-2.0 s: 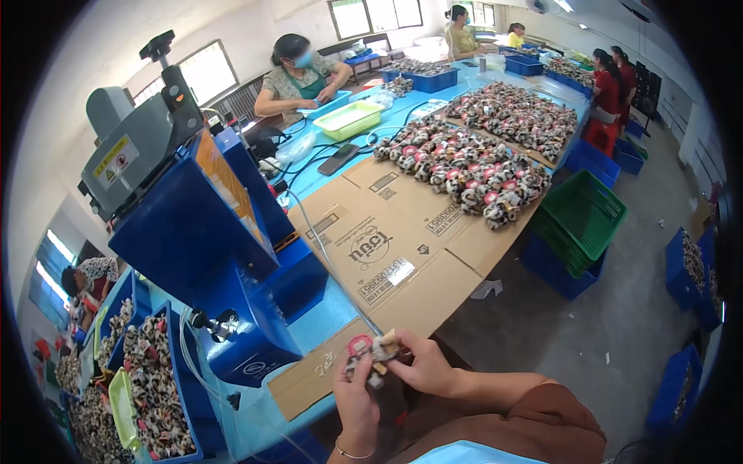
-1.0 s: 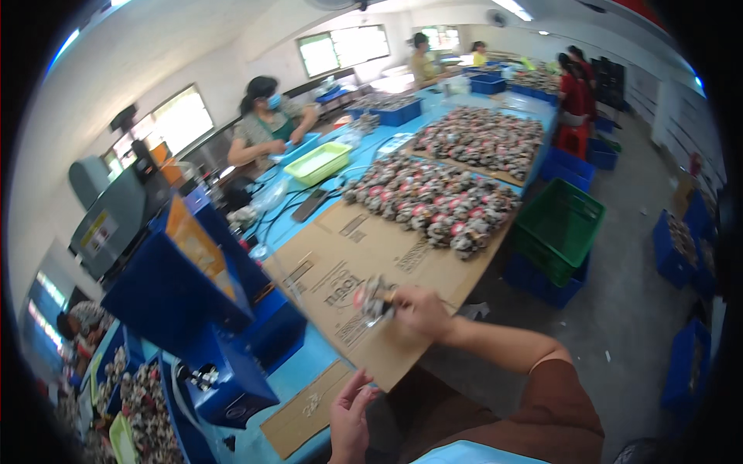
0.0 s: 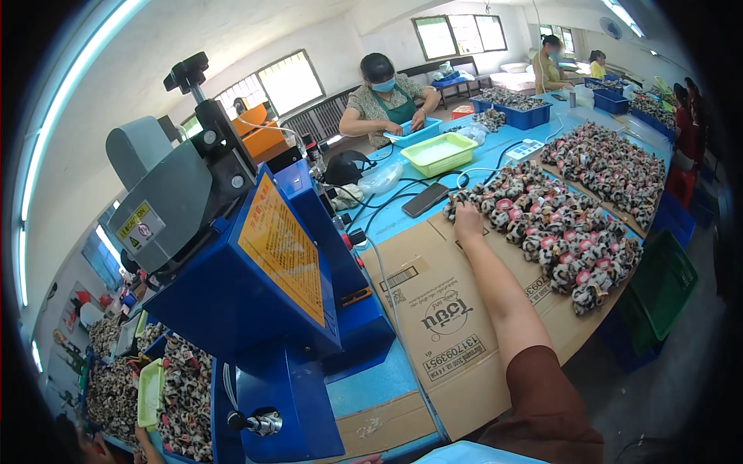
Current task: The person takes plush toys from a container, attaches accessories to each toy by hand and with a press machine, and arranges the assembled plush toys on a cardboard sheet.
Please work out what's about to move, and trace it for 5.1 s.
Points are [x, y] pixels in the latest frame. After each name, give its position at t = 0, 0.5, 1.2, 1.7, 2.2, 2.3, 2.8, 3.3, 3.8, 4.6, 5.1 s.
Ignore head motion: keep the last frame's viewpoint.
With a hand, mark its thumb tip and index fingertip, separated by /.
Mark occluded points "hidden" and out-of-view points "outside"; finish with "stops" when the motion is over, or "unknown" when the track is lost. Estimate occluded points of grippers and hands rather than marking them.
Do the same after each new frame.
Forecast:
spotted plush toy with pink accessory: [461, 205] [476, 206] [448, 218] stops
spotted plush toy with pink accessory: hidden hidden [207, 400] outside outside outside outside outside outside [361, 455] [358, 452]
left hand: [375, 457]/[380, 450] outside/[299, 463] [203, 409]/[204, 401] outside/[225, 458] outside outside outside outside outside/[376, 463] [357, 451]/[357, 447] [354, 447]/[353, 440]
right hand: [461, 213]/[459, 208] [480, 212]/[478, 207] [479, 360]/[475, 357] outside outside outside outside outside outside/[383, 453] outside/[374, 453] outside/[371, 449]

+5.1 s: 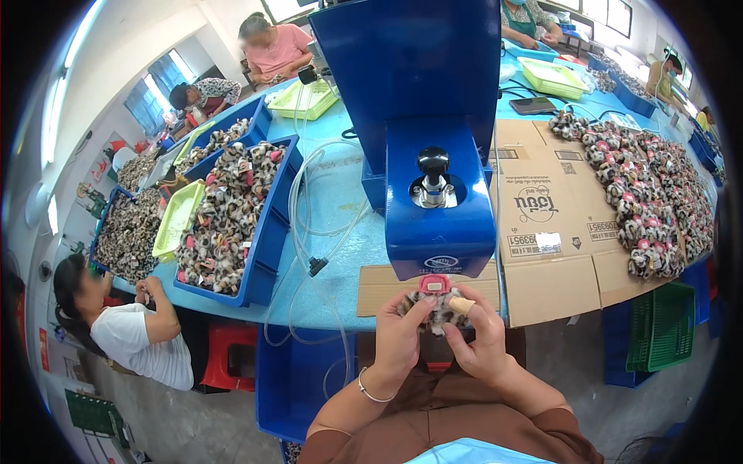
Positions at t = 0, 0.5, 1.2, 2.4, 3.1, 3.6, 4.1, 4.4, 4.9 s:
spotted plush toy with pink accessory: [434, 305] [435, 296] [436, 296] [442, 295] [441, 293] [434, 292] [492, 290] [576, 166] [553, 136]
left hand: [431, 299]/[431, 290] [429, 283]/[428, 270] [429, 279]/[425, 267] [435, 280]/[436, 273] [431, 269]/[430, 261] [421, 273]/[423, 262] [482, 298]/[486, 284] [471, 311]/[476, 297] [345, 312]/[347, 301]
right hand: [444, 326]/[453, 304] [445, 307]/[452, 283] [446, 305]/[452, 282] [452, 308]/[461, 285] [448, 299]/[456, 280] [440, 301]/[447, 281] [499, 300]/[506, 285] [583, 168]/[586, 163] [554, 129]/[562, 125]

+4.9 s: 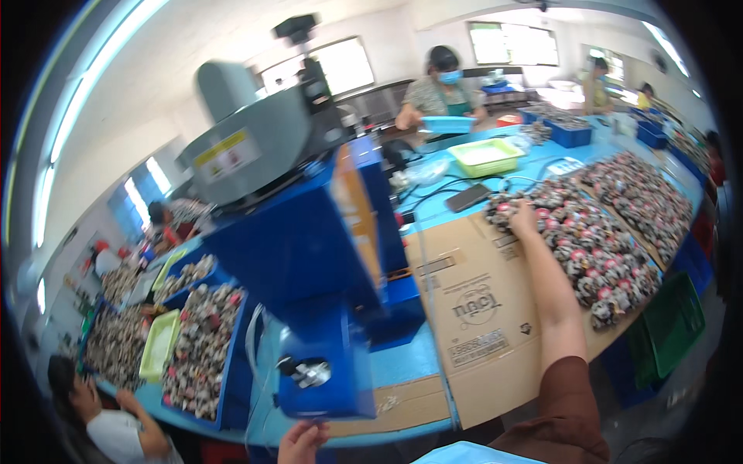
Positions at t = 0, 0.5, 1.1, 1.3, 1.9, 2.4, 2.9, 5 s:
spotted plush toy with pink accessory: [509, 218] [533, 213] [528, 217] stops
spotted plush toy with pink accessory: hidden [193, 376] [195, 372] [237, 388] [357, 450] [359, 447] [373, 457] [381, 441]
left hand: [315, 429]/[317, 419] [200, 372]/[193, 368] [196, 372]/[192, 370] [226, 398]/[226, 389] [363, 454]/[361, 437] [369, 460]/[372, 443] outside/[343, 441] [383, 433]/[391, 423]
right hand: [507, 211]/[516, 203] [551, 220]/[553, 205] [488, 373]/[484, 363] [411, 431]/[406, 426] [364, 463]/[367, 454] [370, 462]/[374, 451] outside/[386, 460] [391, 448]/[391, 432]

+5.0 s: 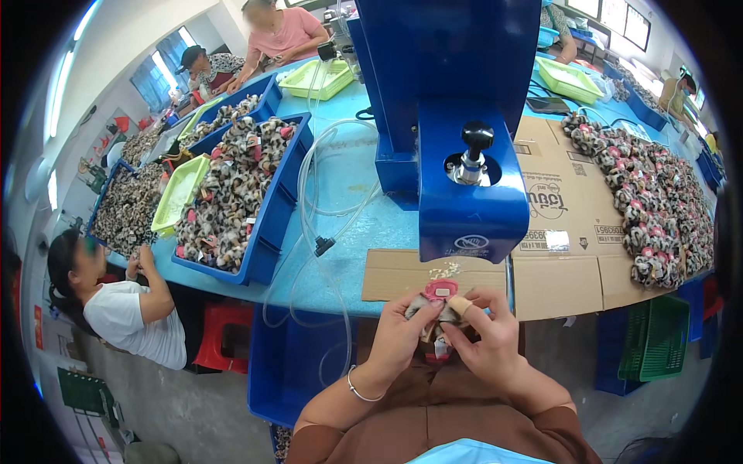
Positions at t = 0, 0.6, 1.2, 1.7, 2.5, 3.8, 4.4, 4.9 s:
spotted plush toy with pink accessory: [438, 313] [453, 278] [457, 278] [458, 277] [461, 274] [459, 277] [467, 283] [579, 224]
left hand: [440, 304]/[448, 294] [443, 273]/[450, 269] [441, 269]/[443, 261] [441, 268]/[443, 262] [445, 266]/[448, 260] [441, 255]/[447, 245] [433, 276]/[440, 264] [494, 302]/[498, 283]
right hand: [447, 324]/[456, 301] [460, 294]/[464, 274] [458, 286]/[464, 269] [458, 285]/[466, 267] [462, 284]/[471, 266] [458, 274]/[468, 265] [458, 298]/[470, 275] [575, 236]/[582, 224]

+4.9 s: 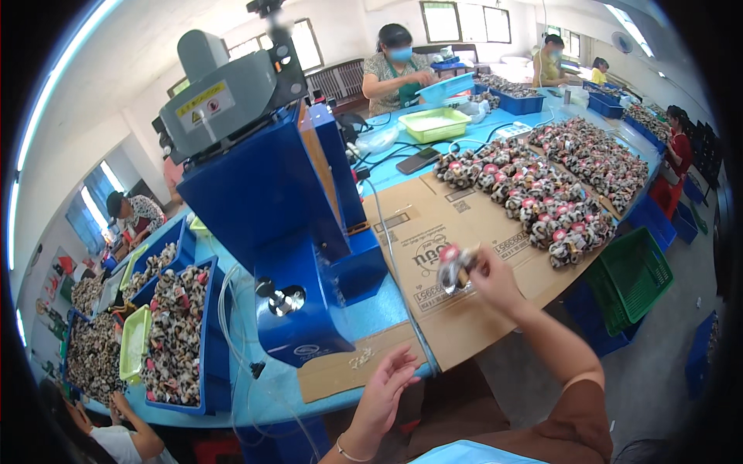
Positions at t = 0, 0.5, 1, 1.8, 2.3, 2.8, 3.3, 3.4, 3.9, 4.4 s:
spotted plush toy with pink accessory: [456, 267] [474, 188] [464, 188] stops
spotted plush toy with pink accessory: hidden hidden hidden [193, 372] [191, 394] [337, 415] [374, 432] [373, 426] [381, 440] [376, 432]
left hand: [408, 368]/[409, 349] [375, 400]/[377, 390] [350, 400]/[353, 392] [189, 375]/[189, 363] [184, 389]/[178, 380] [323, 419]/[318, 407] [391, 442]/[377, 399] [393, 436]/[376, 391] [410, 449]/[377, 382] [385, 425]/[391, 414]
right hand: [472, 271]/[474, 257] [478, 188]/[480, 176] [478, 189]/[473, 175] [490, 248]/[485, 231] [421, 355]/[412, 349] [343, 416]/[342, 404] [373, 417]/[373, 418] [377, 417]/[376, 417] [385, 442]/[381, 436] [381, 408]/[381, 410]

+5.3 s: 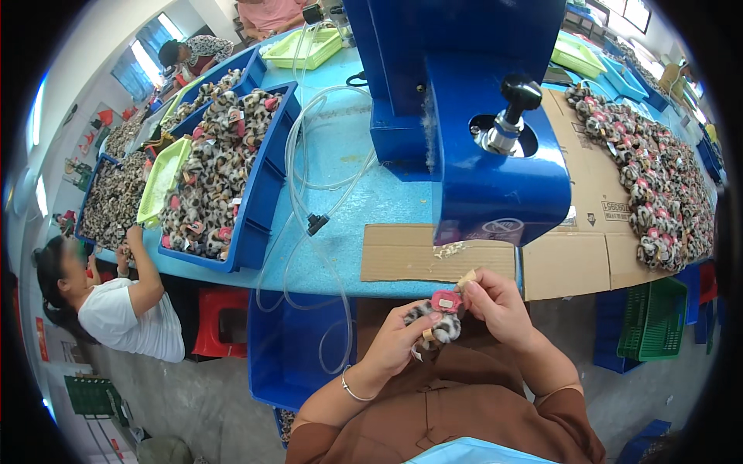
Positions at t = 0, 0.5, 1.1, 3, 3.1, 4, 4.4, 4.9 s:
spotted plush toy with pink accessory: [435, 320] [441, 306] [453, 275] [452, 263] [452, 262] [463, 258] [464, 258] [452, 257]
left hand: [437, 313]/[447, 307] [441, 297]/[450, 287] [451, 267]/[459, 264] [443, 246]/[451, 241] [442, 246]/[450, 241] [460, 238]/[469, 240] [453, 228]/[463, 229] [440, 237]/[438, 213]
right hand: [468, 286]/[460, 296] [469, 295]/[466, 290] [458, 290]/[463, 257] [468, 263]/[474, 242] [468, 262]/[474, 242] [475, 263]/[486, 246] [472, 254]/[480, 242] [463, 255]/[467, 239]

